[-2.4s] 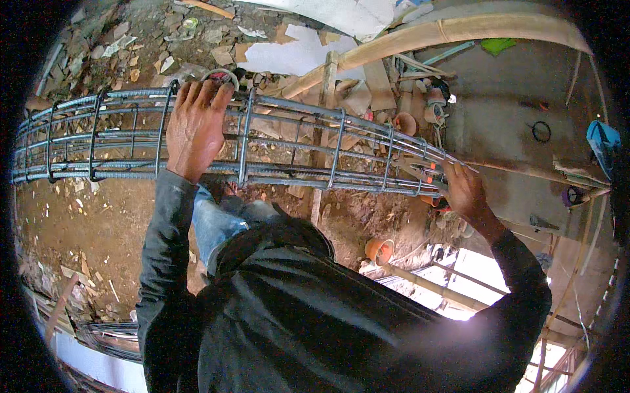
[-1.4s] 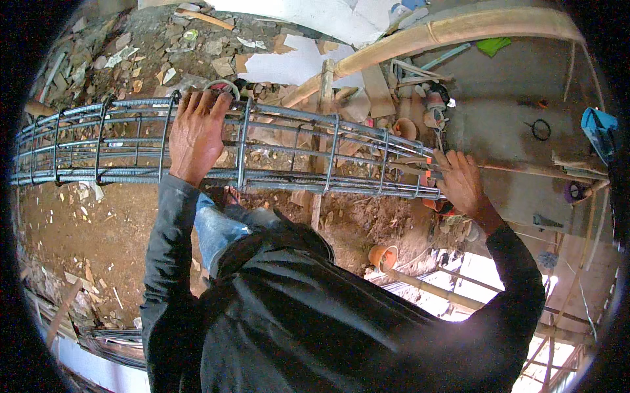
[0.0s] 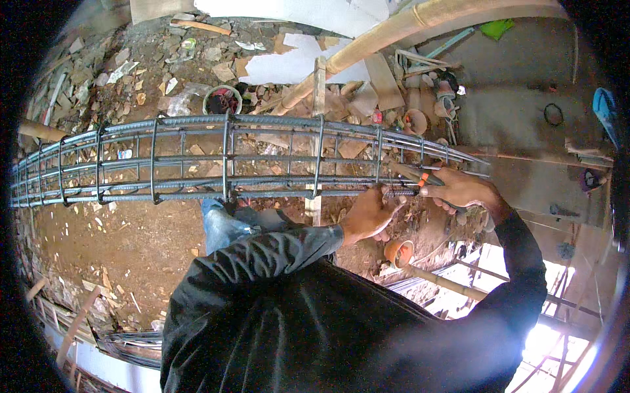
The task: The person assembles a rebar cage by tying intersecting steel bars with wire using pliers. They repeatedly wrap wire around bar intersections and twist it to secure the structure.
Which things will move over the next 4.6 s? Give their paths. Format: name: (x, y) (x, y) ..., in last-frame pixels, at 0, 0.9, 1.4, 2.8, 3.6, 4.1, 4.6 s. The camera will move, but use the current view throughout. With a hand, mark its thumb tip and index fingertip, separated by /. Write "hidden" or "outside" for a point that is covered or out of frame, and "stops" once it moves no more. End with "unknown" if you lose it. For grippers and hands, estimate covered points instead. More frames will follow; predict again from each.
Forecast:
pliers with orange and black handles: (423, 180) (424, 171) (403, 171) stops
thin piece of tie wire: hidden (380, 186) (335, 196) (305, 205) (310, 213) (321, 212) (324, 179)
left hand: (407, 200)/(398, 204) (390, 192)/(371, 214) (332, 205)/(330, 213) (282, 222)/(286, 224) (288, 241)/(293, 241) (315, 235)/(312, 233) (283, 163)/(279, 151)
right hand: (423, 193)/(431, 196) (429, 183)/(429, 169) (400, 185)/(406, 179) (314, 198)/(304, 192) (334, 182)/(319, 178) (339, 186)/(324, 176) (337, 193)/(339, 181)

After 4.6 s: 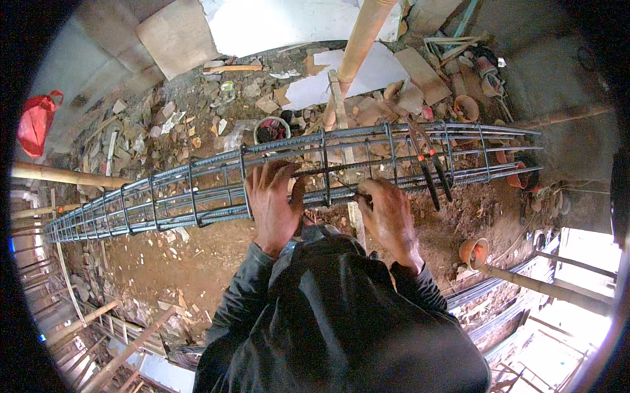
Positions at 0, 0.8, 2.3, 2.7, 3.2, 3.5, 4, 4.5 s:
thin piece of tie wire: (346, 188) (323, 171) (330, 174) (332, 170) (331, 166) (331, 165) (328, 165) (340, 156)
left hand: (300, 179)/(294, 170) (311, 164)/(311, 162) (329, 181)/(328, 168) (331, 177)/(328, 169) (332, 173)/(326, 166) (328, 171)/(323, 165) (316, 151)/(313, 153) (338, 147)/(341, 142)
right hand: (362, 199)/(362, 187) (344, 186)/(342, 163) (333, 178)/(345, 152) (337, 177)/(345, 160) (341, 165)/(338, 156) (345, 166)/(341, 155) (349, 174)/(343, 157) (342, 181)/(344, 173)

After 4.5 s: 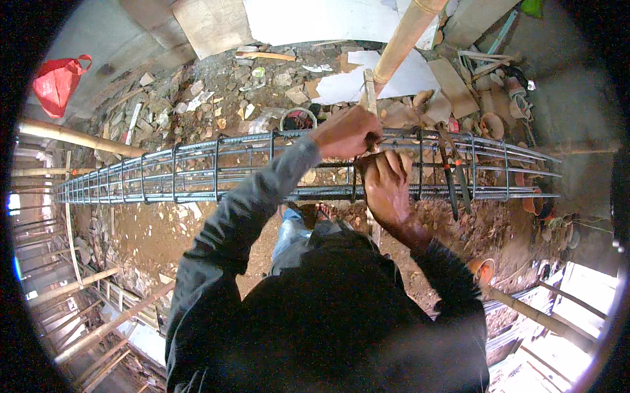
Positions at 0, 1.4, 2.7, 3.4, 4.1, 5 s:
pliers with orange and black handles: (453, 168) (454, 169) (396, 152) (402, 160) (409, 147) (406, 165)
left hand: (367, 145)/(371, 140) (174, 167)/(171, 160) (217, 160)/(210, 157) stops
right hand: (367, 178)/(370, 171) (452, 183)/(466, 154) (427, 159)/(416, 140) (424, 178)/(426, 160) (460, 148)/(439, 124) (450, 199)/(435, 162)

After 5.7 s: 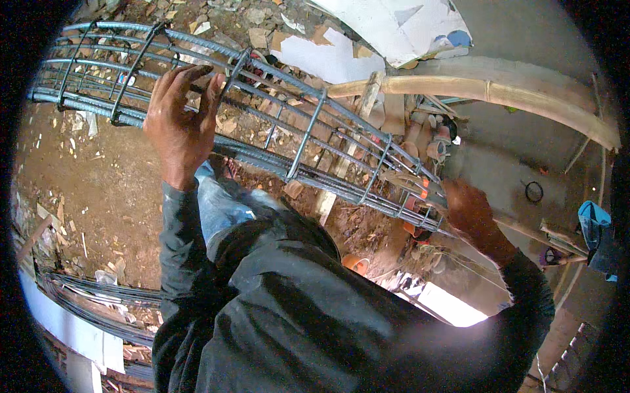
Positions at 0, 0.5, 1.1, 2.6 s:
pliers with orange and black handles: (421, 191) (421, 201) (424, 194) (415, 206)
right hand: (434, 208)/(442, 188) (428, 221)/(427, 227) (433, 210)/(438, 190) (427, 230)/(414, 225)

